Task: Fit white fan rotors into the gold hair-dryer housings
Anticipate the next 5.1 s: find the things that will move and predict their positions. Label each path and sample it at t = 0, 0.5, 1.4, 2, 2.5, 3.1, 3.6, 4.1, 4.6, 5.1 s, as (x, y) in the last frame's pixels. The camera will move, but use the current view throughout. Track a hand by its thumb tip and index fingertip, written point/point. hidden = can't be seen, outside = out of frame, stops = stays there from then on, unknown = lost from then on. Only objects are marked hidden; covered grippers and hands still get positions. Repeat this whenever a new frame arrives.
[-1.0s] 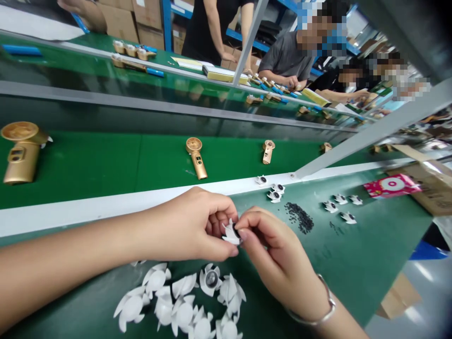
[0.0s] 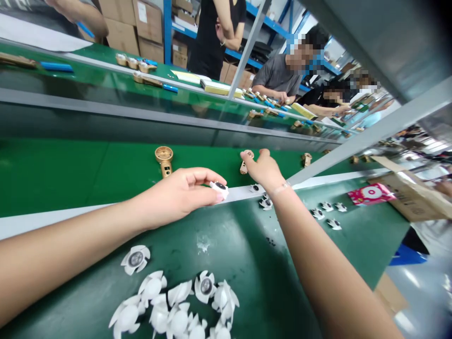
white fan rotor: (220, 190) (220, 186) (223, 191) (218, 202) (216, 215) (215, 208) hidden hidden hidden hidden
white fan rotor: (136, 259) (136, 259) (136, 259) (136, 259) (136, 259) (136, 259) (194, 242) (228, 232) (225, 230) (223, 222)
gold hair-dryer housing: (246, 162) (239, 191) (240, 197) (236, 205) (229, 211) (226, 210) (237, 161) stops
left hand: (228, 195)/(228, 190) (230, 197)/(218, 181) (232, 203)/(221, 191) (229, 222)/(223, 182) (233, 238)/(215, 205) (231, 224)/(211, 195) unknown
right hand: (244, 156)/(249, 157) (233, 201)/(240, 199) (237, 216)/(243, 206) (237, 228)/(240, 217) (232, 225)/(238, 228) (228, 219)/(233, 221) (247, 171)/(246, 169) (294, 234)/(287, 233) (285, 222)/(284, 229) (236, 220)/(233, 223)

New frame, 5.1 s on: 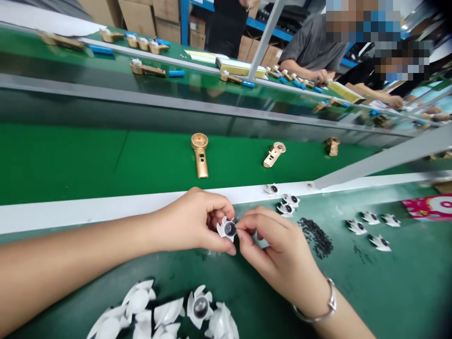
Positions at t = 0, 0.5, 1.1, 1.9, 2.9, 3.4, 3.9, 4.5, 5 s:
white fan rotor: (227, 229) (230, 234) (228, 200) (232, 192) (232, 203) (223, 217) hidden hidden hidden
white fan rotor: (138, 297) (138, 297) (138, 297) (138, 297) hidden hidden hidden (226, 244) (229, 243)
gold hair-dryer housing: (274, 154) (274, 154) (274, 154) (267, 203) (250, 213) (239, 215) (227, 157) (220, 163) (220, 163)
left hand: (236, 256)/(231, 231) (237, 265)/(227, 238) (243, 209)/(227, 208) (244, 206)/(231, 189) (235, 218)/(239, 178) (245, 248)/(246, 182) outside/(166, 298) (216, 279)/(231, 250) (231, 263)/(235, 242)
right hand: (243, 232)/(237, 236) (239, 236)/(234, 238) (253, 197)/(243, 195) (257, 213)/(256, 195) (236, 242)/(252, 202) (222, 245)/(230, 201) (232, 172)/(236, 148) (306, 277)/(296, 265) (297, 264)/(292, 270)

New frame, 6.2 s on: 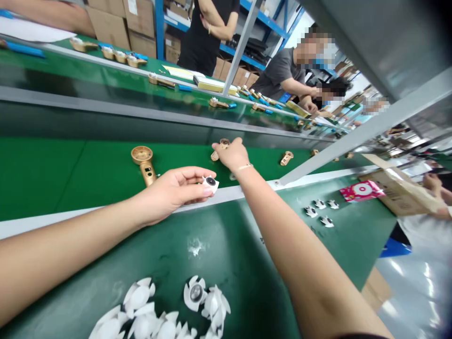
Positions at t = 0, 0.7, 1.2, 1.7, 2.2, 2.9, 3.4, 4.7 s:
white fan rotor: (210, 184) (214, 191) (211, 188) (205, 200) hidden hidden hidden hidden
white fan rotor: (139, 295) (139, 295) (139, 295) (139, 295) (138, 303) (184, 243) (216, 227) (210, 178)
gold hair-dryer housing: (220, 150) (227, 190) (226, 190) (214, 209) (215, 162) (67, 181) stops
gold hair-dryer housing: (286, 158) (286, 158) (286, 158) (286, 158) (286, 158) (286, 158) (286, 158) (227, 156)
left hand: (217, 187)/(216, 177) (225, 201)/(212, 186) (223, 201)/(209, 188) (229, 212)/(214, 201) (142, 303)/(156, 255) (180, 254)/(189, 248) (231, 242)/(226, 232) (220, 182)/(209, 173)
right hand: (217, 144)/(228, 145) (233, 215)/(231, 218) (233, 222)/(229, 221) (222, 235)/(220, 243) (218, 171)/(224, 167) (276, 250)/(268, 248) (274, 243)/(273, 248) (223, 149)/(227, 149)

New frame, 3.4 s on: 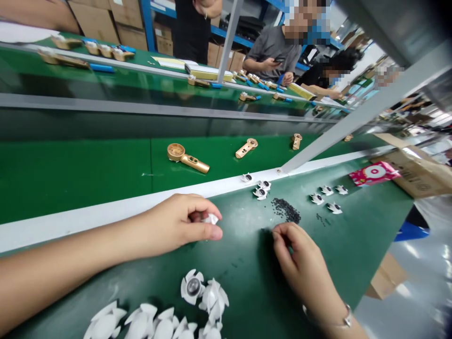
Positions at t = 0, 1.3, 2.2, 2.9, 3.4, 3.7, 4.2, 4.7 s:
white fan rotor: (209, 220) (193, 167) (200, 185) (190, 204) hidden hidden hidden hidden
white fan rotor: (193, 286) (193, 286) (193, 286) (193, 286) (191, 289) (204, 235) (202, 233) (215, 232)
gold hair-dryer housing: (246, 148) (219, 145) (209, 186) (184, 204) (210, 153) (211, 160) stops
left hand: (223, 235)/(219, 225) (204, 171)/(193, 163) (211, 196)/(206, 176) (213, 223)/(203, 201) (202, 299)/(202, 248) (209, 240)/(211, 229) (198, 252)/(206, 237) (214, 256)/(214, 235)
right hand: (273, 233)/(272, 239) (217, 139)/(222, 138) (222, 207)/(212, 188) (206, 225)/(199, 231) (215, 160)/(219, 150) (275, 212)/(273, 215) (273, 232)/(269, 237) (230, 233)/(227, 240)

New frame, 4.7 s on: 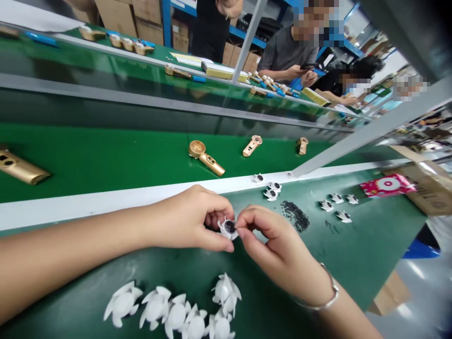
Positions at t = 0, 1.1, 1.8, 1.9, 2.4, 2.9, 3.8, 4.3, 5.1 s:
white fan rotor: (228, 228) (210, 171) (216, 184) (216, 184) (209, 186) (209, 189) (201, 190) hidden hidden
white fan rotor: (226, 291) (226, 291) (226, 291) (226, 291) (226, 291) (226, 291) (226, 291) (224, 297) (210, 218)
gold hair-dryer housing: (252, 145) (226, 140) (236, 184) (235, 185) (230, 194) (226, 200) (211, 209) (221, 149) (200, 157)
left hand: (230, 249)/(229, 230) (225, 187)/(213, 172) (232, 205)/(211, 165) (232, 205)/(210, 165) (233, 199)/(215, 175) (230, 196)/(220, 192) (226, 199)/(213, 200) outside/(267, 326) (226, 230)/(223, 217)
right hand: (246, 229)/(244, 235) (225, 145)/(229, 144) (238, 200)/(233, 192) (238, 201)/(232, 193) (231, 212)/(228, 213) (222, 214)/(220, 218) (203, 237)/(200, 222) (226, 150)/(232, 149) (287, 237)/(276, 237)

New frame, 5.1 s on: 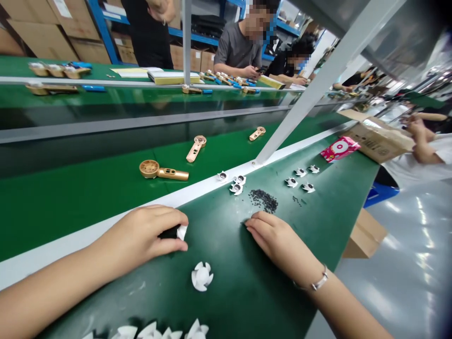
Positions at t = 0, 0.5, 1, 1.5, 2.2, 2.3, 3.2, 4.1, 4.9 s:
white fan rotor: (180, 232) (193, 249) (191, 248) (120, 165) (170, 197) (170, 198) (168, 194) (170, 199) (156, 211)
gold hair-dryer housing: (196, 148) (196, 148) (196, 148) (157, 150) (184, 190) (186, 190) (181, 191) (184, 189) (152, 211)
left hand: (186, 243)/(185, 229) (191, 283)/(178, 244) (190, 288)/(173, 245) (125, 177)/(98, 165) (155, 217)/(145, 193) (158, 216)/(145, 195) (160, 210)/(146, 193) (162, 216)/(146, 197) (166, 221)/(154, 209)
right hand: (251, 227)/(243, 230) (209, 248)/(205, 258) (195, 256)/(185, 262) (146, 154)/(165, 146) (192, 208)/(180, 193) (195, 210)/(183, 186) (198, 213)/(182, 179) (201, 212)/(184, 177) (176, 236)/(149, 210)

